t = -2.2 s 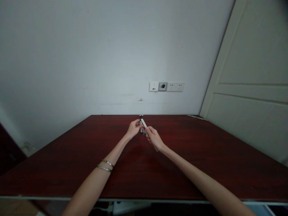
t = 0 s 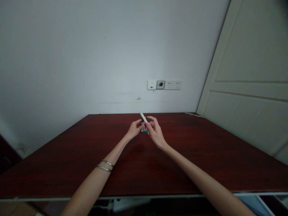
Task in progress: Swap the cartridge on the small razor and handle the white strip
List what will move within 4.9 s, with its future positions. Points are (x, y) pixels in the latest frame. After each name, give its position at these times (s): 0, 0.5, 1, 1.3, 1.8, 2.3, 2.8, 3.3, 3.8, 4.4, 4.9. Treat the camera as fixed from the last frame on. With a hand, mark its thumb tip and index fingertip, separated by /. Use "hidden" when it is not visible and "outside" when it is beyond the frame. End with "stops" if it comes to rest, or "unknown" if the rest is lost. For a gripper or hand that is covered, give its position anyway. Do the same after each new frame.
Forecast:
silver and black razor handle: (144, 125) (143, 124) (143, 125) (143, 125) (143, 124) (143, 127) (142, 129) (142, 130) stops
white strip-like toothbrush: (148, 126) (152, 124) (155, 122) (152, 125) (152, 124) (156, 117) (150, 122) (151, 122) (152, 123) (152, 123) (153, 122)
left hand: (146, 126)/(145, 124) (144, 126)/(145, 124) (143, 127)/(145, 125) (143, 127)/(145, 125) (143, 128)/(145, 126) (145, 127)/(145, 127) (144, 129)/(145, 130) (145, 130)/(144, 131) (146, 131)/(145, 132) stops

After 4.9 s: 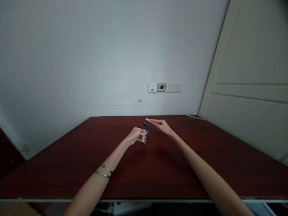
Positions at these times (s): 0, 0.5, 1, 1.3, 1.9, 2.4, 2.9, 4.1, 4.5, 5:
white strip-like toothbrush: (154, 124) (157, 122) (153, 139) (153, 139) (152, 140) (153, 135) (152, 139) (156, 135) (151, 137) (152, 135)
left hand: (148, 134)/(147, 135) (146, 132)/(145, 132) (148, 131)/(147, 130) (149, 133)/(149, 131) (149, 133)/(149, 132) (150, 134)/(149, 132) (149, 133)/(149, 132) (147, 131)/(148, 128) stops
right hand: (152, 123)/(148, 120) (155, 119)/(153, 119) (149, 127)/(150, 133) (150, 128)/(150, 133) (149, 130)/(150, 135) (150, 128)/(150, 134) (150, 128)/(150, 134) (152, 127)/(153, 134) (148, 127)/(149, 134) (148, 128)/(148, 134)

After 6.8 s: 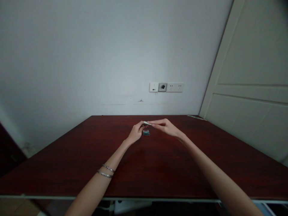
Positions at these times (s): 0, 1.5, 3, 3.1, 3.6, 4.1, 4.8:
white strip-like toothbrush: (154, 126) (157, 118) (160, 120) (160, 121) (160, 125) (155, 136) (151, 143)
left hand: (145, 127)/(148, 127) (149, 128)/(148, 127) (148, 129)/(148, 128) (147, 128)/(146, 126) (144, 125)/(144, 123) (142, 124)/(142, 121) (144, 125)/(144, 123)
right hand: (154, 127)/(148, 124) (155, 119)/(150, 115) (158, 119)/(156, 116) (158, 119)/(156, 116) (155, 120)/(155, 119) (150, 135)/(148, 133) (146, 143)/(144, 143)

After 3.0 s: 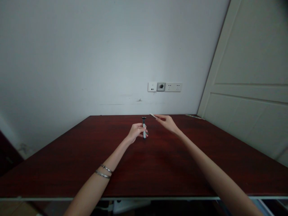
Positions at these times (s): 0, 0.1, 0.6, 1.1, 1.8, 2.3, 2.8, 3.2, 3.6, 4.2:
silver and black razor handle: (144, 128) (143, 127) (140, 125) stops
white strip-like toothbrush: (158, 120) (159, 121) (158, 125) (153, 136) (149, 143) (152, 143) stops
left hand: (147, 128)/(146, 128) (145, 128)/(145, 126) (142, 125)/(143, 123) (140, 124)/(141, 121) (143, 125)/(143, 123) (143, 126)/(143, 124) (142, 125)/(142, 123) stops
right hand: (157, 119)/(154, 116) (157, 119)/(155, 116) (154, 119)/(153, 119) (149, 134)/(147, 133) (145, 143)/(142, 142) (149, 128)/(147, 129) (146, 131)/(145, 133) (145, 132)/(144, 132) (146, 132)/(145, 133) (146, 126)/(145, 127)

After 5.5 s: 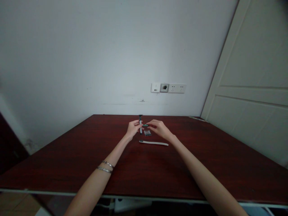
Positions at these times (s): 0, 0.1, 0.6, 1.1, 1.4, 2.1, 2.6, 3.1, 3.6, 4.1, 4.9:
silver and black razor handle: (141, 124) (140, 124) (140, 123) (145, 128) (146, 129) (146, 129) (145, 130) (145, 130) (145, 130) (145, 129) (140, 125)
teal and black razor cartridge: (146, 125) (145, 125) (148, 121) (149, 121) (148, 120) (148, 120) (146, 121) (147, 121) (147, 121) (146, 120) (139, 115)
left hand: (144, 124)/(143, 122) (144, 124)/(143, 122) (144, 124)/(141, 122) (149, 132)/(145, 128) (149, 133)/(147, 130) (149, 132)/(146, 129) (149, 131)/(148, 130) (150, 130)/(148, 134) (150, 129)/(148, 134) (150, 129)/(148, 133) (144, 122)/(145, 123)
right hand: (148, 127)/(145, 125) (149, 128)/(145, 125) (151, 122)/(149, 121) (152, 120)/(151, 121) (152, 120)/(151, 120) (150, 121)/(149, 121) (149, 122)/(148, 122) (149, 122)/(148, 122) (150, 122)/(148, 123) (150, 122)/(147, 122) (150, 124)/(149, 126)

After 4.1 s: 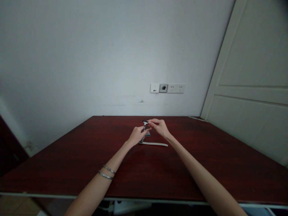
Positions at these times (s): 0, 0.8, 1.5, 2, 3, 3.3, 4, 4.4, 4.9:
silver and black razor handle: (144, 130) (139, 126) (146, 124) (154, 131) (153, 134) stops
teal and black razor cartridge: (145, 121) (138, 116) (144, 115) (153, 125) (150, 129) (150, 129) (150, 129) (150, 129) hidden
left hand: (149, 130)/(148, 133) (143, 122)/(144, 124) (141, 121)/(143, 123) (143, 134)/(142, 129) (143, 134)/(143, 128) (134, 130)/(136, 128) (135, 133)/(137, 133) (135, 132)/(137, 133) (140, 130)/(142, 129)
right hand: (149, 123)/(146, 123) (149, 124)/(148, 127) (145, 128)/(148, 133) (154, 135)/(156, 136) (153, 135)/(157, 137) (154, 131)/(157, 135) (154, 133)/(156, 136) (153, 133)/(156, 136) (149, 129)/(148, 129)

